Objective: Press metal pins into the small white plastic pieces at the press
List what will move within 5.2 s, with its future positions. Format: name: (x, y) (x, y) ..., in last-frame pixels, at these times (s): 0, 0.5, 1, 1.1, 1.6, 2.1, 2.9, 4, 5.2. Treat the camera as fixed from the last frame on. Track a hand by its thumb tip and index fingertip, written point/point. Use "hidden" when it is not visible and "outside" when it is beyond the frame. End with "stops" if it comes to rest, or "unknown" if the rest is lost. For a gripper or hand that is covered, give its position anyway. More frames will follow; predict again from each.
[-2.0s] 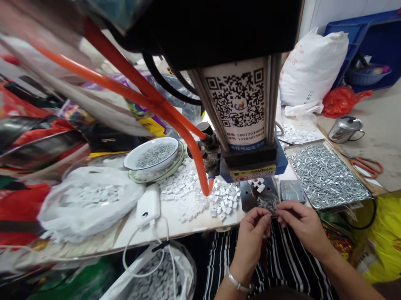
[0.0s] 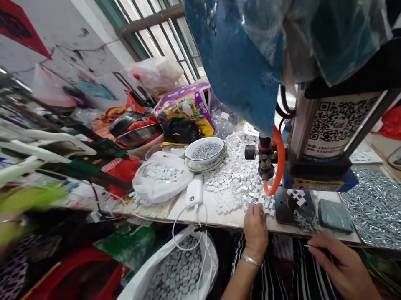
cluster of joined white plastic pieces: (298, 197) (298, 197) (298, 197) (298, 197) (298, 197) (298, 197) (296, 195) (289, 191) (293, 195)
small white plastic piece: hidden (279, 222) (288, 225) (286, 224) (292, 229) (294, 226) hidden hidden hidden
metal pin: (307, 246) (298, 236) hidden hidden hidden hidden hidden hidden hidden
left hand: (261, 215)/(265, 208) (278, 218)/(277, 216) (286, 222)/(282, 219) (285, 220)/(280, 218) (292, 222)/(286, 223) (300, 228)/(297, 229) (290, 199)/(283, 194) (297, 195)/(293, 191) (297, 195)/(293, 193)
right hand: (313, 253)/(309, 252) (306, 237)/(300, 239) (297, 233)/(285, 223) (296, 233)/(285, 218) (300, 234)/(289, 223) (303, 237)/(292, 218) (314, 204)/(309, 200) (299, 194)/(291, 192) (334, 231)/(329, 220)

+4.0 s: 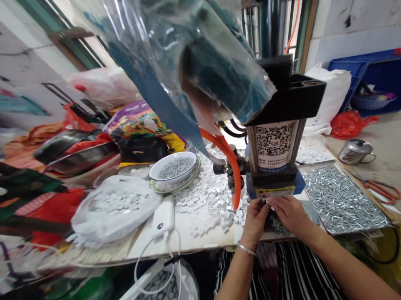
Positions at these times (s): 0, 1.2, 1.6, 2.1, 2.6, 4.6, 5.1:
left hand: (272, 203)/(268, 200) (272, 203)/(268, 201) (271, 203)/(267, 202) (263, 211)/(259, 207) (265, 209)/(264, 206) unknown
right hand: (273, 202)/(266, 202) (309, 231)/(303, 220) (308, 231)/(303, 221) (324, 224)/(318, 216) (329, 210)/(324, 205) (322, 202)/(317, 197) (321, 203)/(315, 196)

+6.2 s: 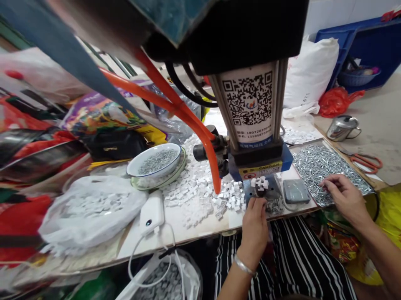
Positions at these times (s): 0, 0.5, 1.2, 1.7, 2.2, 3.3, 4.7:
metal pin: hidden (282, 214) (272, 212) (268, 216) (274, 227) hidden hidden
left hand: (262, 206)/(269, 203) (265, 210)/(267, 211) (271, 213)/(271, 218) (270, 216)/(271, 221) (242, 215)/(248, 209) (265, 226)/(261, 219) (256, 191)/(251, 185)
right hand: (325, 182)/(323, 182) (287, 212)/(282, 212) (275, 214)/(270, 211) (273, 216)/(268, 219) (278, 228)/(276, 230) (269, 223)/(260, 224) (272, 188)/(267, 185)

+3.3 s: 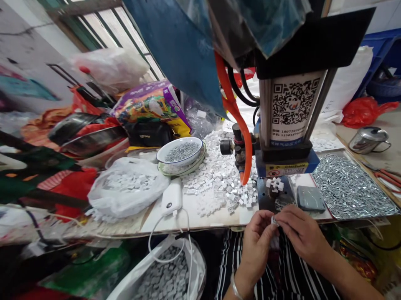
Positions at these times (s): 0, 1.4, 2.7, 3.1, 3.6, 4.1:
left hand: (278, 224)/(274, 218) (271, 190)/(266, 183) (278, 186)/(276, 181) (277, 186)/(274, 181) (278, 187)/(274, 182) (269, 195)/(269, 192)
right hand: (282, 222)/(273, 222) (287, 188)/(282, 186) (281, 188)/(271, 183) (296, 197)/(287, 189) (306, 213)/(302, 204) (335, 198)/(330, 191)

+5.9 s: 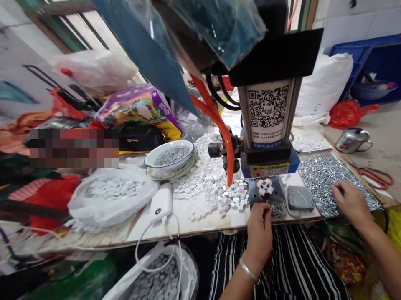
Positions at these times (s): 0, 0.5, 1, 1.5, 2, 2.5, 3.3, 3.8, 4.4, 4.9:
small white plastic piece: hidden hidden hidden hidden hidden hidden hidden hidden (247, 229) (259, 246)
metal pin: hidden (321, 192) (283, 214) (277, 215) (277, 214) (277, 213) (275, 237) hidden hidden hidden
left hand: (267, 212)/(272, 210) (280, 215)/(287, 216) (280, 217)/(282, 219) (278, 216)/(278, 220) (277, 216)/(277, 222) (280, 218)/(280, 223) (242, 217)/(246, 214) (243, 218)/(245, 214) (251, 235)/(248, 229) (268, 253)/(259, 250)
right hand: (332, 187)/(334, 191) (324, 193)/(317, 189) (286, 214)/(282, 214) (280, 217)/(275, 219) (278, 212)/(279, 216) (280, 212)/(280, 219) (279, 240)/(278, 241) unknown

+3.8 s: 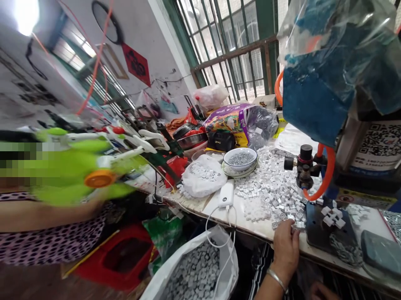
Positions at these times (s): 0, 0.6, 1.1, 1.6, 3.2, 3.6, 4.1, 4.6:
cluster of joined white plastic pieces: (333, 217) (333, 217) (333, 217) (333, 217) (332, 208) (329, 208) (327, 208) (324, 205)
small white plastic piece: hidden (305, 245) (324, 268) (317, 257) hidden hidden hidden hidden
left hand: (297, 232)/(299, 230) (309, 253)/(305, 246) (337, 281)/(322, 272) (328, 264)/(320, 261) (338, 213)/(331, 203) (340, 214)/(332, 203) (340, 213)/(331, 203) (333, 213)/(329, 203)

